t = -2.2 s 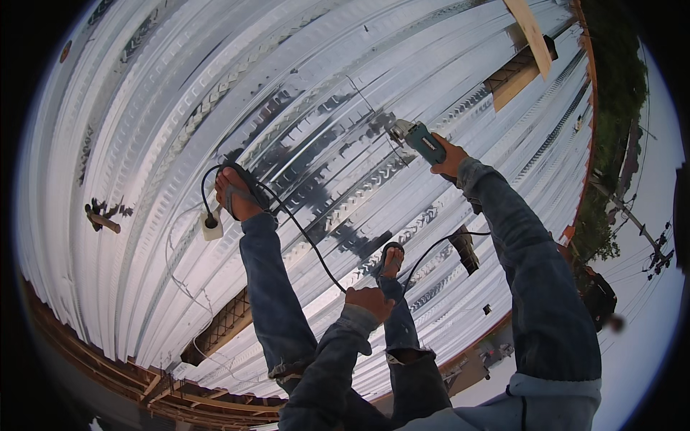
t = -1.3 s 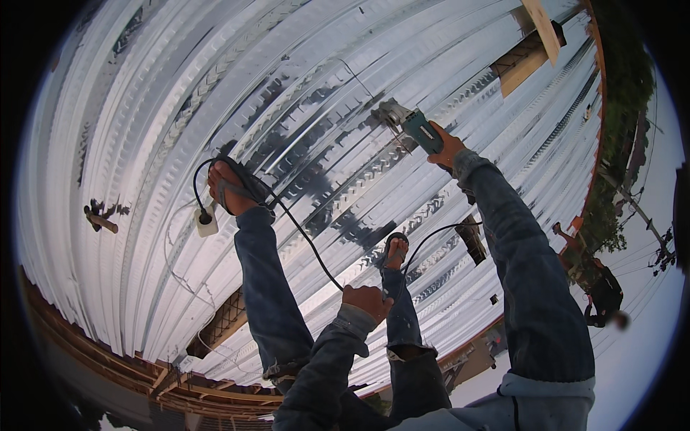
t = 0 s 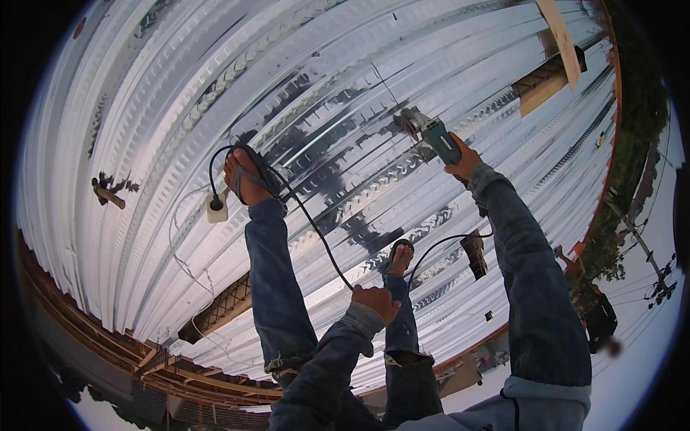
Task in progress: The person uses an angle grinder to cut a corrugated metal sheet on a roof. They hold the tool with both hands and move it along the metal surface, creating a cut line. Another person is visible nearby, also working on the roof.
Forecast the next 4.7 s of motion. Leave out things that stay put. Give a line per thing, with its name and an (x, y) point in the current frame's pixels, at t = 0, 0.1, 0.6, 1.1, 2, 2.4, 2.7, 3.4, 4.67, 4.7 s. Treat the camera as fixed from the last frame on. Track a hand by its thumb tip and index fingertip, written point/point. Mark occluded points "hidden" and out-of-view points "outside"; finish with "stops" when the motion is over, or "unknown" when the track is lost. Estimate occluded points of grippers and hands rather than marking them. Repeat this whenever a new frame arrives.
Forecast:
teal angle grinder: (438, 140) (438, 141) (437, 140) (435, 134) (435, 134) (439, 134) (438, 135) (436, 130) (433, 124) (432, 120)
black power cord: (339, 270) (339, 270) (339, 271) (339, 270) (340, 271) (341, 270) (341, 270) (335, 270) (364, 342) (363, 338)
left hand: (400, 305)/(383, 310) (401, 305)/(383, 309) (401, 306)/(383, 310) (400, 305)/(383, 309) (401, 307)/(383, 309) (403, 306)/(386, 310) (401, 307)/(384, 310) (396, 306)/(378, 308) (367, 355)/(345, 354) (367, 349)/(347, 348)
right hand: (446, 169)/(451, 131) (446, 169)/(451, 131) (445, 168)/(450, 130) (442, 164)/(449, 125) (442, 164)/(448, 125) (445, 164)/(451, 125) (445, 164)/(451, 125) (442, 160)/(451, 120) (436, 152)/(450, 116) (435, 150)/(449, 114)

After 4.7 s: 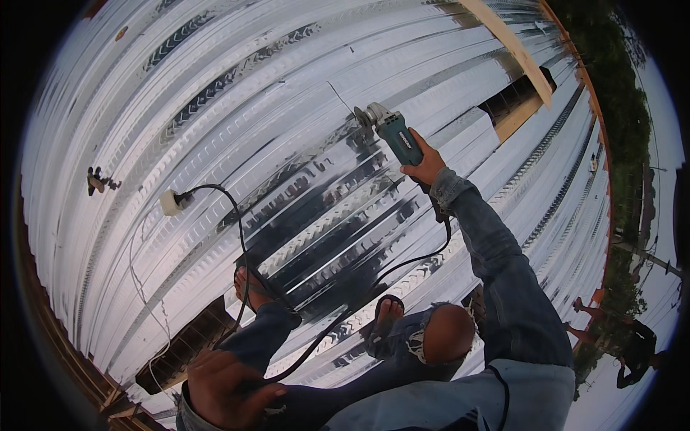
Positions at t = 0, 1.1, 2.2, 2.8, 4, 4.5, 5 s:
teal angle grinder: (396, 137) (394, 136) (395, 142) (403, 151) (539, 294) (483, 184) (408, 142)
black power cord: (282, 375) (316, 384) (221, 343) (230, 333) (310, 364) (333, 281) (331, 256)
left hand: (288, 396)/(253, 384) (329, 398)/(299, 392) (316, 402)/(286, 393) (316, 401)/(289, 393) (303, 370)/(285, 384) (327, 269)/(294, 254) (318, 255)/(289, 251)
right hand: (404, 169)/(413, 128) (396, 165)/(406, 128) (402, 173)/(410, 134) (407, 180)/(416, 143) (533, 316)/(529, 312) (483, 218)/(489, 193) (415, 171)/(418, 137)

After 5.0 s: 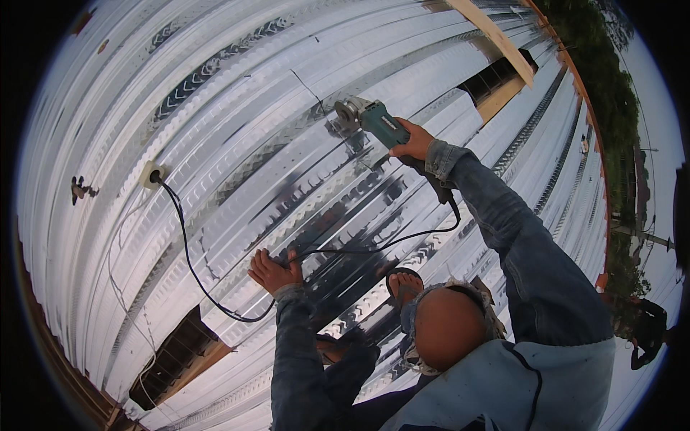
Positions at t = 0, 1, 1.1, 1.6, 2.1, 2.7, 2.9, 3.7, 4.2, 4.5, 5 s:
teal angle grinder: (381, 124) (368, 123) (370, 124) (369, 124) (369, 125) (392, 117) (431, 107) (413, 130) stops
right hand: (391, 153)/(392, 119) (379, 150)/(377, 120) (380, 152)/(377, 121) (378, 151)/(379, 121) (378, 152)/(378, 122) (399, 147)/(402, 119) (433, 136)/(441, 106) (420, 158)/(423, 126) stops

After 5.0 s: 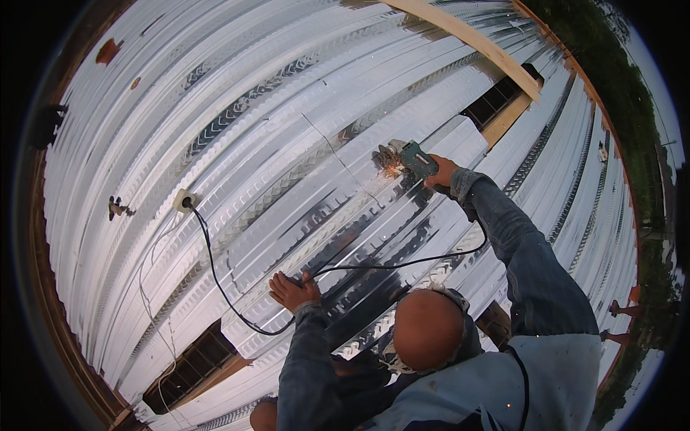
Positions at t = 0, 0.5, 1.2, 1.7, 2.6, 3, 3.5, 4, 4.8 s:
teal angle grinder: (415, 159) (418, 158) (418, 157) (416, 155) (395, 123) (418, 124) (435, 131) (438, 133) (392, 118)
black power cord: (322, 270) (320, 273) (320, 272) (320, 272) (323, 271) (321, 270) (319, 252) (332, 256) (332, 256)
left hand: (304, 273)/(278, 273) (308, 271)/(281, 272) (308, 272)/(282, 272) (308, 271)/(281, 272) (297, 276)/(272, 276) (296, 277)/(272, 276) (287, 281)/(267, 280) (307, 272)/(281, 273) (317, 273)/(293, 264)
right hand: (425, 185)/(424, 157) (429, 182)/(428, 154) (429, 179)/(426, 151) (426, 177)/(425, 152) (400, 151)/(405, 121) (418, 147)/(424, 126) (435, 151)/(434, 139) (438, 148)/(437, 137) (401, 141)/(401, 107)

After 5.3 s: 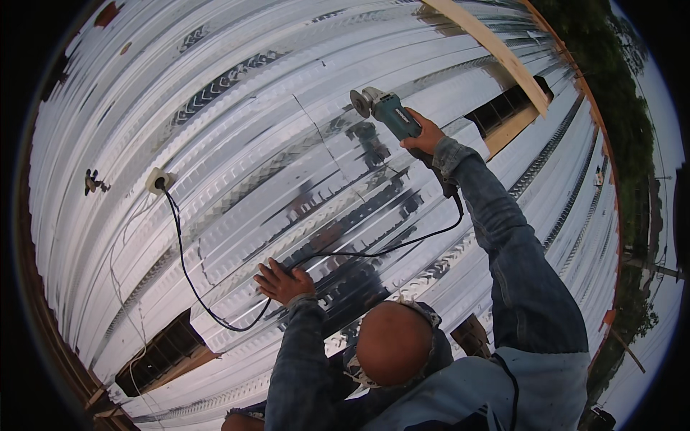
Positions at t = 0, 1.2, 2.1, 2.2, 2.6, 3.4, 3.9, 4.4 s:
teal angle grinder: (394, 116) (409, 154) (407, 146) (409, 148) (412, 154) (403, 141) (401, 138) hidden
right hand: (402, 144)/(406, 109) (418, 181)/(422, 143) (415, 172)/(419, 136) (418, 174)/(422, 139) (419, 178)/(423, 142) (409, 168)/(414, 131) (408, 164)/(413, 130) unknown

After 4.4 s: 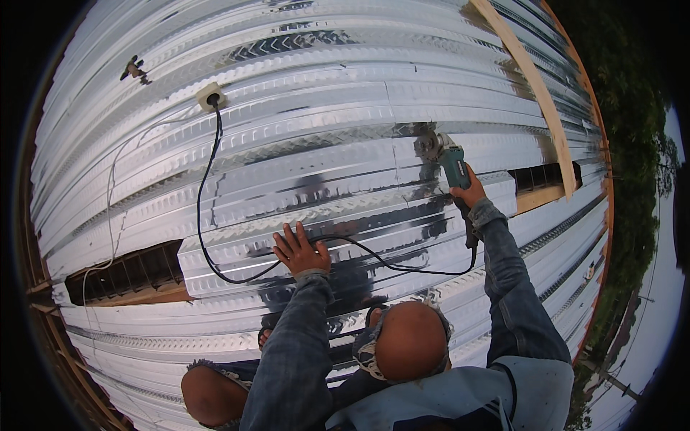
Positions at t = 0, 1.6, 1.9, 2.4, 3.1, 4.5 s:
teal angle grinder: hidden (455, 164) (454, 161) (457, 136) (461, 142) (456, 137)

